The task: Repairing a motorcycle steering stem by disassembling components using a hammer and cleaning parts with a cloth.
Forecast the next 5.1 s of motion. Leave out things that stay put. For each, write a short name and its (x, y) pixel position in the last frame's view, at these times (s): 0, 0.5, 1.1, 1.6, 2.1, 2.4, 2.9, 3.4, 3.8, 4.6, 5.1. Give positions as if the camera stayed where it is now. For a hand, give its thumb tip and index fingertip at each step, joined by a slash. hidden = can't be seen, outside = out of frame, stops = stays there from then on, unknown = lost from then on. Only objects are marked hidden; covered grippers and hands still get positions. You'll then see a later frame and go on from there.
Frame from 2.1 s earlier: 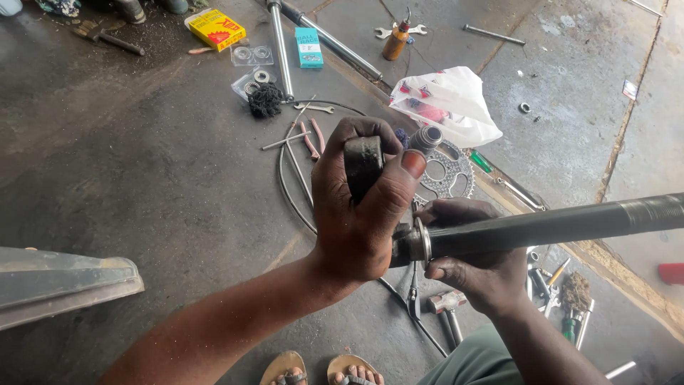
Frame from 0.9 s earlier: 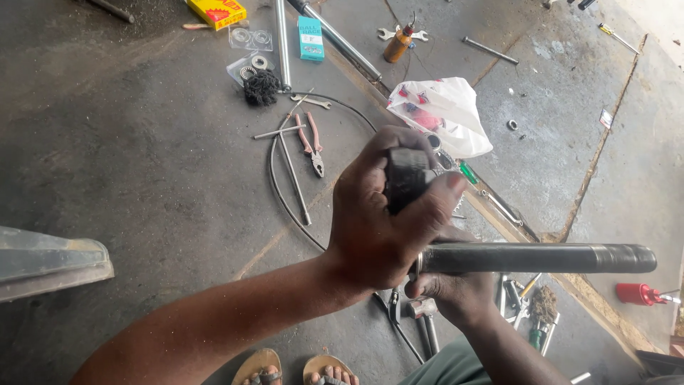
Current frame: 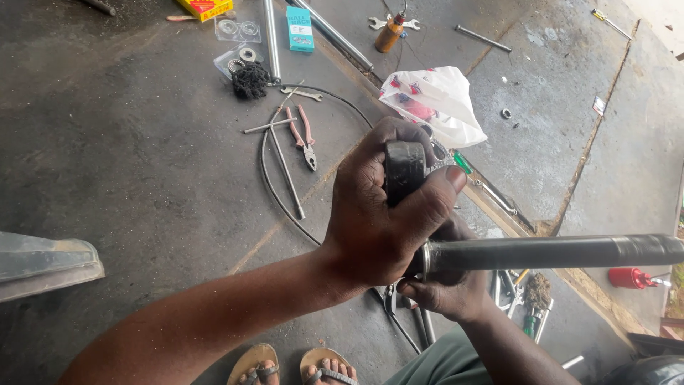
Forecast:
black steering stem with lower clamp: (476, 255) (458, 239) (457, 234) (465, 262) (462, 246) (457, 252) (457, 273) (462, 213) (453, 215) (456, 204) (421, 208)
silver bearing race ring: (425, 260) (454, 238) (412, 228) (416, 236) (423, 233) (419, 238) (416, 253) (409, 222) (423, 216) (490, 200) (490, 202)
blue and pink cleaning rag: hidden hidden (413, 125) (402, 102) (405, 107) (418, 120) (431, 145) (400, 156) (385, 152) (379, 89) (371, 115)
left hand: (465, 184)/(444, 172) (433, 160)/(427, 160) (410, 151)/(391, 149) (382, 175)/(400, 129) (395, 180)/(403, 132) (389, 175)/(407, 117) (407, 166)/(423, 128) (367, 132)/(379, 130) (355, 129)/(358, 130) (392, 200)/(372, 143) (354, 111)/(348, 115)
right hand: (408, 290)/(410, 212) (458, 277)/(442, 186) (440, 257)/(438, 210) (418, 280)/(440, 229) (441, 273)/(457, 198) (438, 275)/(451, 205) (401, 284)/(509, 194) (414, 264)/(440, 184) (417, 246)/(438, 181) (500, 228)/(501, 169) (516, 236)/(506, 175)

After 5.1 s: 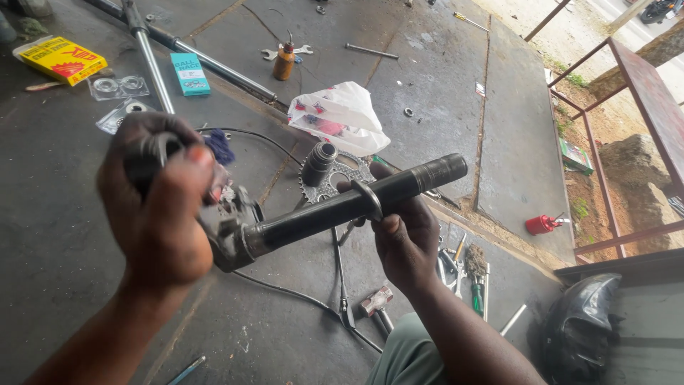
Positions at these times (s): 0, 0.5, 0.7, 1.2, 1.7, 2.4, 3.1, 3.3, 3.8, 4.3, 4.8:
black steering stem with lower clamp: (294, 226) (296, 219) (284, 211) (273, 210) (277, 213) (325, 221) (281, 217) (272, 219) (265, 196) (288, 242) (265, 304)
silver bearing race ring: (369, 200) (264, 238) (249, 226) (235, 220) (242, 223) (294, 236) (356, 184) (377, 175) (393, 194) hidden hidden
blue and pink cleaning rag: (217, 153) (238, 186) (223, 174) (206, 161) (211, 161) (265, 186) (230, 166) (220, 168) (210, 168) (189, 226) outside
left hand: (192, 155)/(196, 158) (193, 144)/(209, 147) (186, 136)/(193, 145) (167, 122)/(175, 136) (178, 126)/(185, 142) (232, 153)/(236, 167) (211, 145)/(205, 148) (205, 150)/(197, 157) (166, 135)/(174, 147) (197, 183)/(223, 172) (99, 272)/(74, 257)
right hand: (394, 225)/(378, 172) (416, 191)/(425, 143) (404, 188)/(425, 143) (430, 183)/(419, 150) (452, 184)/(443, 141) (292, 280)/(288, 224) (358, 205)/(352, 181) (378, 185)/(365, 166) (407, 166)/(381, 155) (317, 224)/(319, 216) (254, 307)/(268, 302)

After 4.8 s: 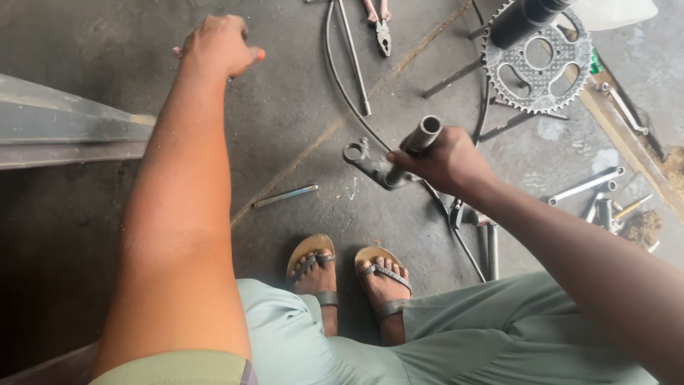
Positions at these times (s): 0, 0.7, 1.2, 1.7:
black steering stem with lower clamp: (404, 158) (348, 164) stops
silver bearing race ring: hidden hidden (488, 87) (550, 78)
blue and pink cleaning rag: (177, 51) (216, 74) (193, 70) (193, 38)
left hand: (259, 58)/(241, 33) (219, 47)/(214, 50) (208, 49)/(205, 25) (208, 35)/(191, 1)
right hand: (392, 156)/(406, 157) (415, 168)/(409, 139) (484, 88)/(487, 77) (561, 69)/(569, 61)

